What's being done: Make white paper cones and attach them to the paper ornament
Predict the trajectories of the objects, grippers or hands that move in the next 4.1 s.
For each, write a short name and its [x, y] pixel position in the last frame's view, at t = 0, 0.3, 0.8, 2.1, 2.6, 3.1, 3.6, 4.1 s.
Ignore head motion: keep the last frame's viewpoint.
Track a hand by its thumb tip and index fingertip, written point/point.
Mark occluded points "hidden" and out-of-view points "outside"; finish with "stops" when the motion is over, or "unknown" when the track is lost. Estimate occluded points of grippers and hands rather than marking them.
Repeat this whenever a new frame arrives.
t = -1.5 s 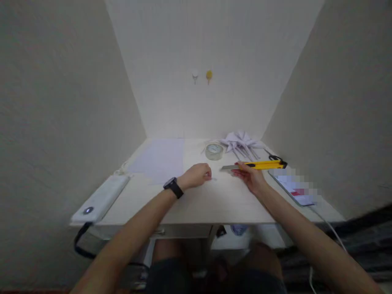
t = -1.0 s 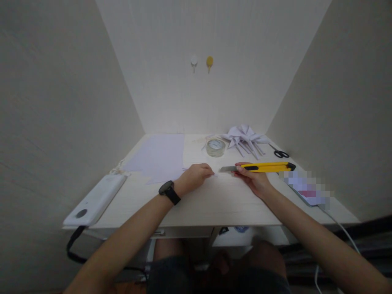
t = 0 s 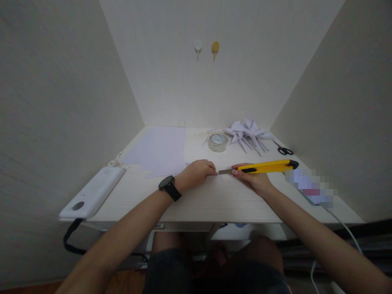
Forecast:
left hand: [208, 172]/[218, 178] [207, 172]/[218, 178] [207, 172]/[218, 177] [211, 172]/[217, 177] [214, 173]/[214, 174] stops

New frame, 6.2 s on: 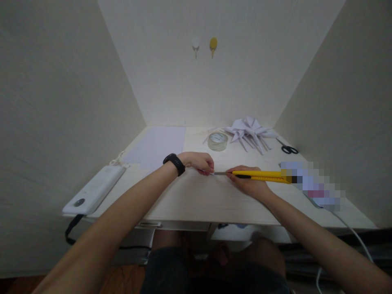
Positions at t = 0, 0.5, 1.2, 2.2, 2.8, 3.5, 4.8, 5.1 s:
yellow utility knife: [260, 176] [260, 182] [259, 198] [268, 195] [290, 173] [289, 172] [261, 169] [251, 163]
thin rolled white paper stick: [205, 172] [206, 171] [208, 170] [212, 174] [216, 175] [224, 169] [216, 167] [217, 167]
left hand: [213, 174]/[211, 174] [214, 176]/[211, 176] [210, 174]/[211, 176] [214, 177]/[215, 180] [217, 178]/[219, 180] [226, 167]/[228, 169] [222, 160]/[218, 158] [219, 168]/[219, 164]
right hand: [229, 174]/[227, 174] [229, 175]/[226, 175] [229, 186]/[222, 182] [230, 182]/[228, 181] [256, 168]/[257, 167] [262, 164]/[267, 166] [259, 176]/[263, 175] [247, 166]/[254, 168]

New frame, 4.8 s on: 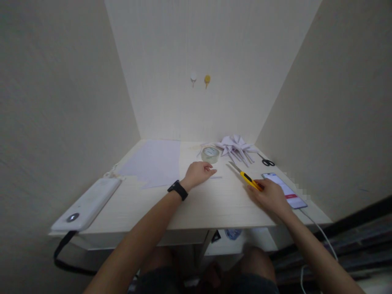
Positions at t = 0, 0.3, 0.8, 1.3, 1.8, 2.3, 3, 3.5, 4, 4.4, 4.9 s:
yellow utility knife: [249, 180] [240, 175] stops
square white paper sheet: [160, 176] [160, 176] [160, 176] [160, 176] [160, 176] [162, 180] [170, 187] [167, 169] [198, 160] [205, 157] [198, 152]
left hand: [217, 171]/[213, 170] [214, 179]/[213, 176] [213, 178]/[213, 177] [215, 179]/[214, 177] [183, 183]/[182, 170] [173, 186]/[174, 181] [175, 189]/[175, 187] [159, 163]/[159, 166] [195, 156]/[193, 158] [198, 146]/[197, 150] [191, 153]/[189, 153]
right hand: [248, 185]/[251, 184] [238, 176]/[243, 179] [237, 175]/[241, 179] [227, 174]/[225, 175] [219, 177]/[217, 178] [222, 176]/[220, 177] [223, 178]/[221, 178] [222, 178]/[220, 177] [217, 149]/[211, 148] [219, 149]/[220, 157] [207, 163]/[206, 153]

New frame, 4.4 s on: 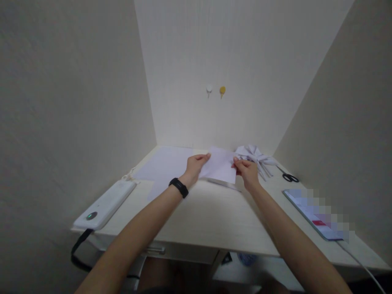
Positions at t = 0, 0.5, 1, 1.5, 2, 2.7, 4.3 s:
square white paper sheet: [219, 166] [211, 160] [218, 169] [215, 167] [218, 167] [215, 160] [211, 176]
left hand: [211, 154]/[210, 159] [204, 161]/[202, 161] [210, 169]/[213, 163] [203, 161]/[200, 161] [200, 161]/[201, 162] [194, 163]/[199, 164] [212, 163]/[207, 173]
right hand: [233, 158]/[234, 167] [220, 173]/[219, 162] [219, 171]/[220, 164] [227, 169]/[227, 161] [234, 166]/[234, 155] [235, 171]/[230, 166] [223, 172]/[227, 176]

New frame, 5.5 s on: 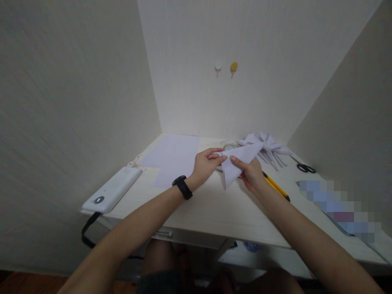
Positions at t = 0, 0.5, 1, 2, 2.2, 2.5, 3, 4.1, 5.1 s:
square white paper sheet: [237, 160] [239, 160] [241, 161] [241, 161] [241, 162] [242, 160] [239, 167] [220, 149] [223, 151]
left hand: [228, 157]/[225, 151] [228, 157]/[226, 152] [229, 158]/[227, 152] [229, 158]/[227, 152] [229, 157]/[228, 153] [228, 156]/[228, 154] [225, 163]/[224, 159] [211, 146]/[212, 141] [215, 148]/[217, 145]
right hand: [231, 157]/[233, 154] [232, 158]/[237, 153] [232, 158]/[241, 151] [232, 158]/[241, 152] [232, 158]/[240, 152] [232, 158]/[240, 152] [230, 160]/[232, 157] [216, 139]/[217, 139] [228, 124]/[230, 125]

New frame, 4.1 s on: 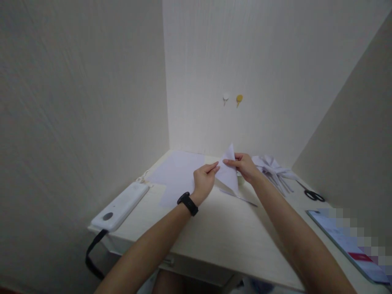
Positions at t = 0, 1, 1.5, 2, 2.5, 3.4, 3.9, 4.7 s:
square white paper sheet: [228, 171] [232, 173] stops
left hand: [219, 167]/[220, 162] [223, 170]/[225, 167] stops
right hand: [224, 162]/[224, 161] [237, 149]/[238, 150] [238, 149]/[239, 149] [239, 149]/[241, 149] [240, 148]/[242, 149] [247, 142]/[249, 144] [234, 152]/[240, 157] [233, 161]/[236, 168]

